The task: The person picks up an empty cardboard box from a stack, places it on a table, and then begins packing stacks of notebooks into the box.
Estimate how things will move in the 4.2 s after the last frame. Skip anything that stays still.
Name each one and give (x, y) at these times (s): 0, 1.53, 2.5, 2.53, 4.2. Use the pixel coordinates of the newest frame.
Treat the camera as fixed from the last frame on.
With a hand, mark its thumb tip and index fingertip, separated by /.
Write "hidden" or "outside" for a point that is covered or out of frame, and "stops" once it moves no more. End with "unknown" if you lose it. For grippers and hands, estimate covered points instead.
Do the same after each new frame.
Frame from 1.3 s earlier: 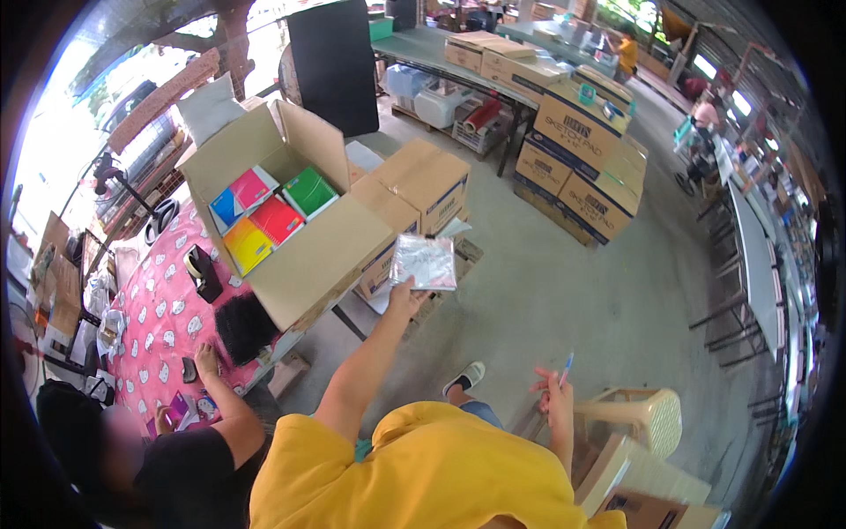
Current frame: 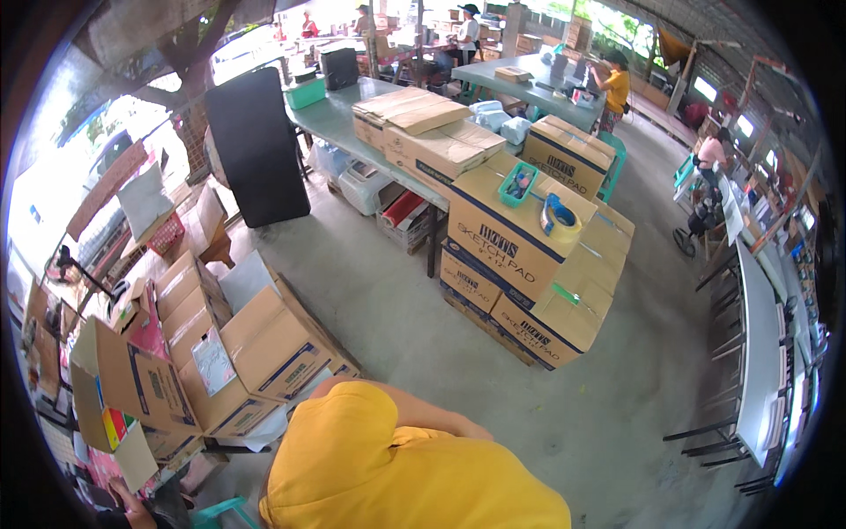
blue and white pen: hidden (703, 323) (613, 207) (606, 199) hidden
green plastic supply basket: (518, 183) (518, 183) (518, 183) (518, 183) (586, 190)
blue packing tape dispenser: (560, 220) (560, 220) (560, 220) (560, 220) (683, 224)
left hand: (482, 461)/(484, 458) (674, 298)/(669, 305) (678, 318)/(666, 319) (672, 322)/(661, 326) (587, 185)/(579, 184)
right hand: (500, 472)/(496, 471) (698, 310)/(694, 318) (618, 203)/(616, 204) (612, 198)/(610, 199) (685, 226)/(680, 221)

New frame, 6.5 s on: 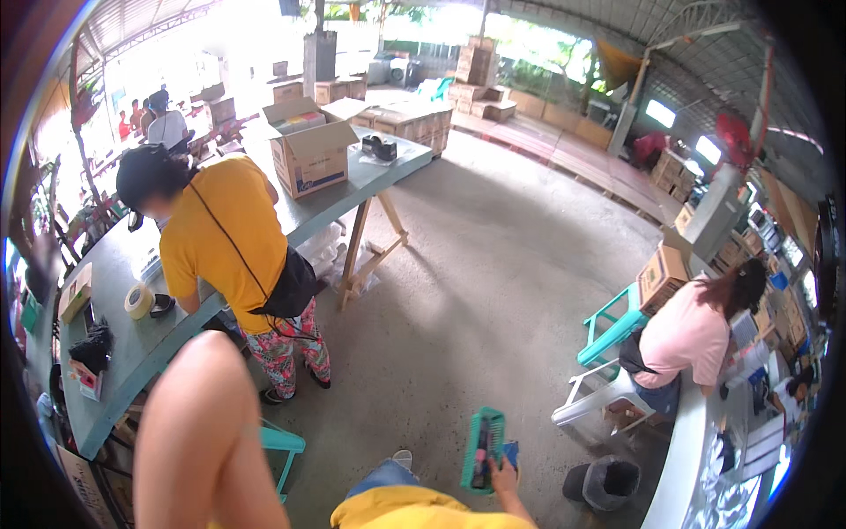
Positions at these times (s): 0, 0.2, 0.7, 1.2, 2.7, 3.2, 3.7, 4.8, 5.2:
green plastic supply basket: (484, 450) (533, 400) (549, 258) hidden (360, 99) (310, 96) (287, 92) (249, 85) (241, 84)
blue packing tape dispenser: (510, 458) (553, 418) (565, 277) hidden (364, 105) (313, 101) (292, 96) (253, 88) (246, 86)
right hand: (491, 459)/(499, 453) (533, 414)/(537, 419) (552, 278)/(556, 283) (511, 129)/(516, 127) (364, 111)/(362, 114) (312, 104)/(311, 107) (292, 101)/(291, 103) (253, 92)/(253, 94) (245, 90)/(246, 91)

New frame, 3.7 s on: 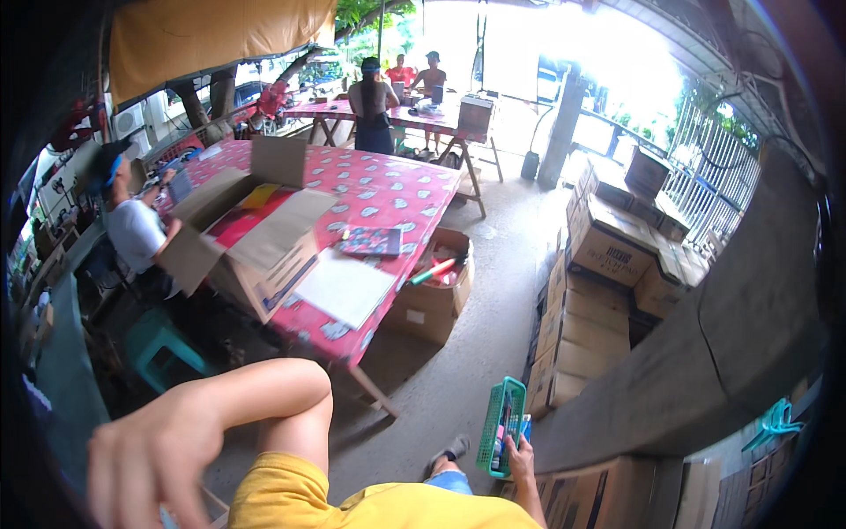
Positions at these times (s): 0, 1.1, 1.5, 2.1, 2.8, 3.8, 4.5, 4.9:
green plastic supply basket: (501, 427) (552, 193) (558, 166) (544, 138) (530, 121) (511, 109) stops
blue packing tape dispenser: (525, 430) (562, 197) (568, 170) (551, 142) (534, 124) (507, 114) stops
right hand: (509, 437)/(510, 430) (556, 201)/(555, 204) (562, 173)/(563, 176) (548, 144)/(548, 146) (533, 126)/(532, 127) (510, 115)/(508, 117) stops

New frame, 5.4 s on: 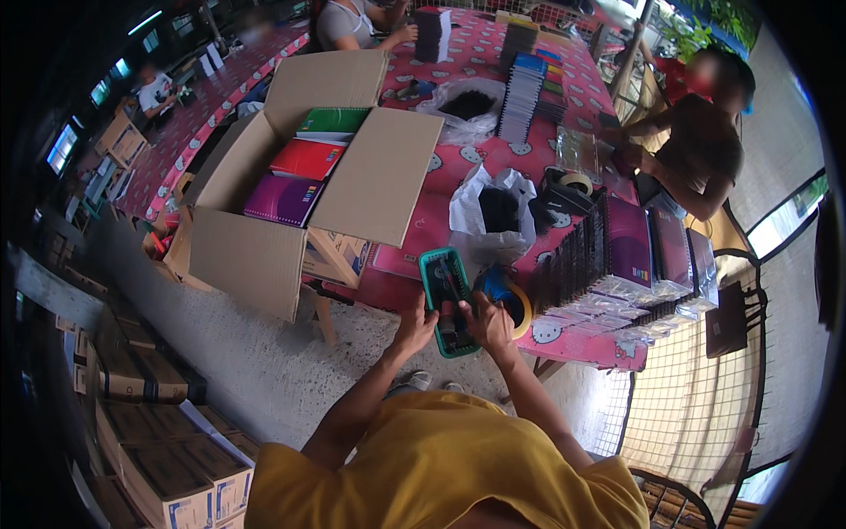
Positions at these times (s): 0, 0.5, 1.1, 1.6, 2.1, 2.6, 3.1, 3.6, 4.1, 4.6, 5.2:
green plastic supply basket: (449, 302) (473, 308) (475, 298) stops
blue packing tape dispenser: (505, 299) (500, 287) (428, 221) (410, 231) stops
left hand: (438, 313)/(430, 289) (461, 303)/(464, 280) (350, 420)/(344, 419) (387, 499)/(393, 502) (310, 484)/(305, 480) outside outside outside unknown
right hand: (467, 306)/(478, 296) (487, 333)/(485, 297) (395, 244)/(390, 218) (388, 361)/(380, 345) (299, 495)/(278, 485) outside unknown

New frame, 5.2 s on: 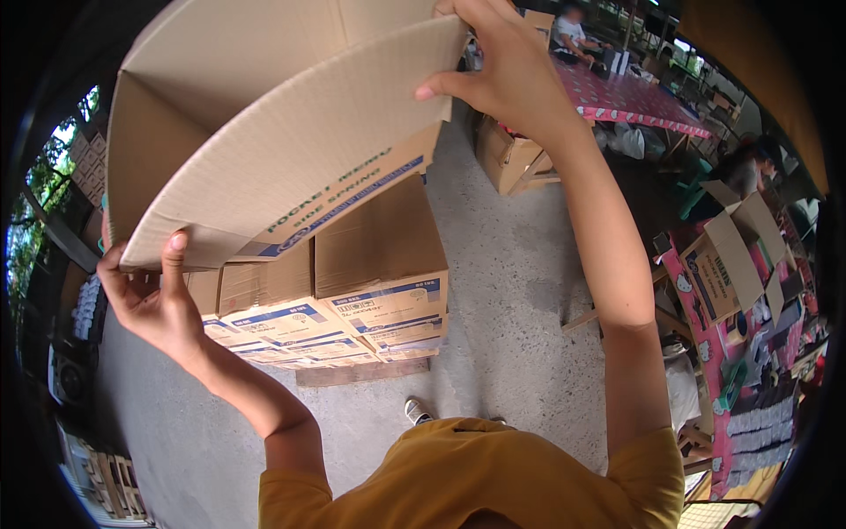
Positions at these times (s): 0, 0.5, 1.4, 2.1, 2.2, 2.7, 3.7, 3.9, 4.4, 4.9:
empty Pocket Memo cardboard box: (278, 139) (330, 192) (356, 178) (358, 134) (345, 153) (280, 185) hidden hidden hidden hidden
left hand: (171, 232)/(138, 240) (308, 253)/(254, 255) (419, 204)/(409, 163) (420, 174)/(381, 126) (401, 169)/(364, 122) (325, 176)/(282, 149) (524, 86)/(512, 67) (535, 75)/(523, 57) unknown
right hand: (428, 87)/(446, 20) (556, 298)/(565, 263) (576, 412)/(576, 412) (590, 357)/(590, 357) (583, 348)/(583, 348) (550, 324)/(552, 322) (569, 214)/(571, 217) (569, 218)/(573, 223) (567, 196)/(570, 202) (585, 236)/(588, 246)

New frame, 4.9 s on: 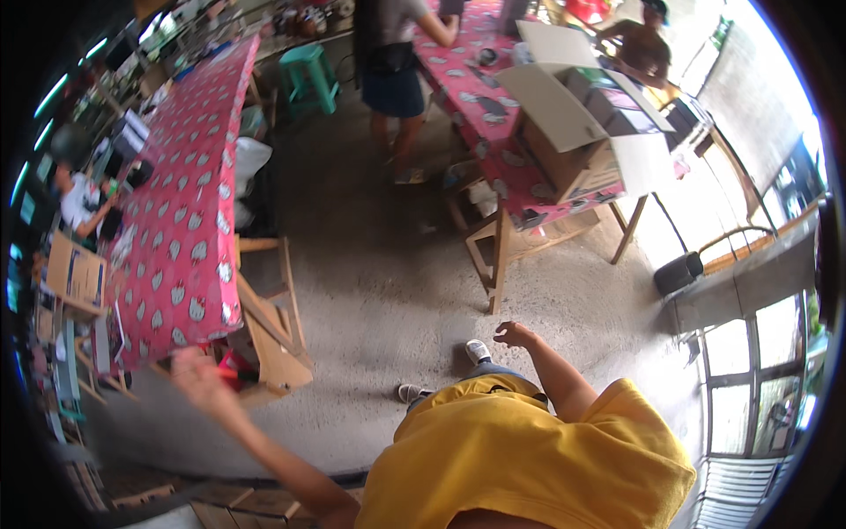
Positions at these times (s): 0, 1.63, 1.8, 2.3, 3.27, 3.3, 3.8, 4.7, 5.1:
empty Pocket Memo cardboard box: hidden (724, 520) outside (673, 470) (619, 314) (619, 310) (600, 296) (602, 299) (604, 305)
white bag of black spiral coils: (622, 120) (622, 120) (622, 120) (622, 120) (623, 116) (623, 116) (618, 116) (594, 94) (601, 94)
right hand: (491, 339)/(495, 331) (621, 290)/(609, 284) (634, 287)/(620, 281) (666, 192)/(663, 185) (625, 142)/(633, 118) (625, 142)/(632, 118) (621, 138)/(624, 135) (599, 109)/(601, 106) (611, 117)/(615, 99)

